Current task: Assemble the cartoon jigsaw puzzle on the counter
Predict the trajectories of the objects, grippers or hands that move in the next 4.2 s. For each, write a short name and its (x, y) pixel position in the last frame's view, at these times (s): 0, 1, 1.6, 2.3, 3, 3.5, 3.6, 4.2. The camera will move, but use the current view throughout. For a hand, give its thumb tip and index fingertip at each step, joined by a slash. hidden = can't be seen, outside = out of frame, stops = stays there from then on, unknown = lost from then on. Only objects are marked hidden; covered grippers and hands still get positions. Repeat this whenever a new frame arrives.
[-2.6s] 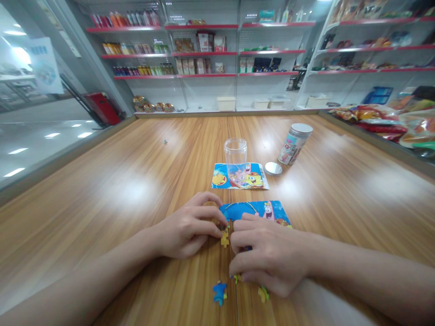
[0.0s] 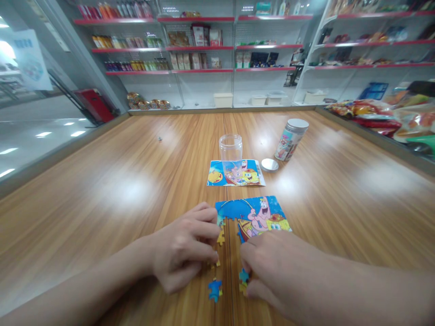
blue and yellow puzzle piece: (216, 264) (210, 257) stops
teal and yellow puzzle piece: (243, 281) (229, 229) (227, 225) (224, 222) stops
left hand: (202, 262)/(217, 266) (209, 232)/(223, 238) (208, 231)/(224, 238) (206, 231)/(223, 239) (207, 229)/(223, 238) (203, 224)/(220, 231) (200, 217)/(218, 222) (198, 216)/(202, 221)
right hand: (248, 282)/(257, 281) (233, 236)/(233, 229) (232, 231)/(233, 223) (236, 227)/(234, 232) (243, 223)/(232, 223) (249, 213)/(235, 211) stops

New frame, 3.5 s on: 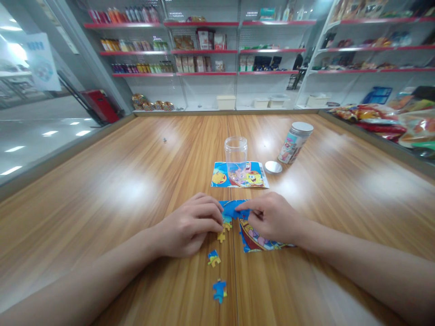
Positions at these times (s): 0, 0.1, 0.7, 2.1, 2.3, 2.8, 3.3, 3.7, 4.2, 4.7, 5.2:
blue and yellow puzzle piece: (214, 258) (214, 258) (214, 258) (220, 258) (220, 259) (228, 266) (230, 269) (232, 273) (233, 279) (235, 276) (235, 276)
blue puzzle piece with pale patch: hidden hidden (196, 225) (196, 225) (196, 225) (196, 225) (196, 225) (196, 225) (200, 225) (207, 218) (203, 233)
left hand: (207, 224)/(225, 232) (205, 218)/(223, 223) (202, 217)/(206, 222) (217, 227)/(230, 224) (218, 228)/(231, 224) (218, 227)/(231, 224) (218, 227)/(232, 225) (203, 195)/(207, 196) (199, 234)/(200, 226) (205, 221)/(203, 222) (202, 230)/(206, 227)
right hand: (253, 215)/(238, 213) (252, 215)/(237, 212) (251, 214)/(237, 211) (230, 258)/(232, 256) (232, 261)/(230, 254) (239, 266)/(232, 253) (240, 272)/(235, 268) (236, 285)/(235, 283) (239, 271)/(245, 274) (239, 266)/(245, 270) (239, 264)/(246, 268)

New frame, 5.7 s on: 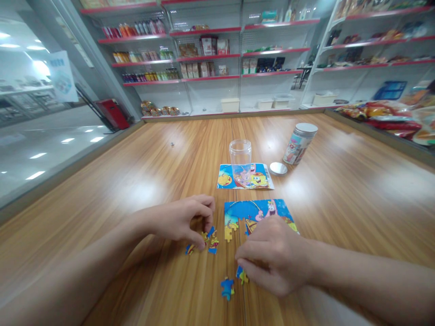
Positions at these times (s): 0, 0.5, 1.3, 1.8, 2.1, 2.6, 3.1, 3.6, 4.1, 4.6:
yellow puzzle piece: (205, 238) (235, 223) (241, 218) (238, 214) (239, 213) (235, 218) (235, 217) (222, 208) (217, 211) (216, 212)
left hand: (206, 252)/(204, 234) (232, 224)/(231, 227) (228, 230)/(236, 231) (225, 230)/(238, 225) (226, 228)/(238, 221) (229, 224)/(235, 224) (228, 220)/(236, 215) (218, 207)/(223, 206) (213, 205)/(216, 209) (211, 204)/(215, 209)
right hand: (247, 263)/(249, 267) (239, 223)/(241, 225) (242, 212)/(238, 213) (242, 214)/(240, 209) (243, 213)/(238, 207) (244, 216)/(238, 218) (250, 207)/(243, 207) (250, 210)/(243, 209) stops

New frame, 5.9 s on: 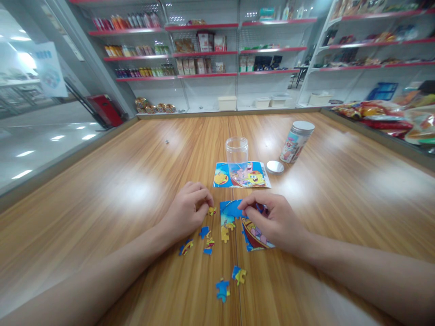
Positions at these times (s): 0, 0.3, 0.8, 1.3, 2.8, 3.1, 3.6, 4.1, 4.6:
blue and orange puzzle piece: (186, 247) (186, 247) (186, 247) (186, 247) (189, 243) (191, 248) (228, 220) (236, 213) (237, 214)
left hand: (205, 202)/(210, 208) (204, 202)/(209, 209) (204, 202)/(209, 210) (203, 202)/(207, 210) (187, 252)/(178, 249) (186, 249)/(182, 252) (223, 221)/(226, 225) (225, 215)/(232, 216) (225, 219)/(229, 217)

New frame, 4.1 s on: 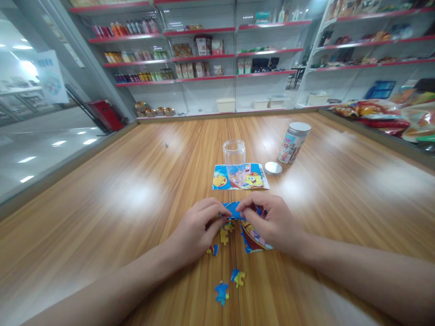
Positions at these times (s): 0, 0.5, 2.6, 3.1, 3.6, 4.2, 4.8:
left hand: (224, 218)/(231, 218) (224, 221)/(228, 219) (204, 198)/(205, 200) (213, 217)/(218, 217) (219, 227)/(227, 219) (220, 227)/(226, 222) (220, 228)/(226, 223)

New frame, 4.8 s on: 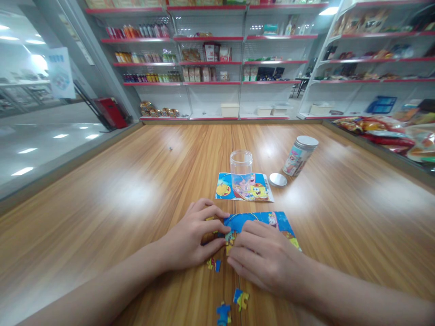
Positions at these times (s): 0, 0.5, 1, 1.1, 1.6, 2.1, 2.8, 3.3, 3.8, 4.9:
left hand: (223, 240)/(228, 235) (223, 242)/(228, 236) (223, 244)/(229, 236) (223, 244)/(229, 236) (221, 243)/(229, 237) (221, 244)/(231, 231) (216, 248)/(234, 244) (206, 215)/(219, 216) (205, 209)/(212, 208) (198, 221)/(214, 214)
right hand: (233, 256)/(243, 263) (232, 254)/(239, 260) (232, 252)/(243, 260) (231, 254)/(242, 263) (229, 256)/(243, 268) (253, 229)/(245, 225) (258, 246)/(259, 239) (260, 252)/(253, 228) (264, 211)/(263, 215) (266, 220)/(261, 222)

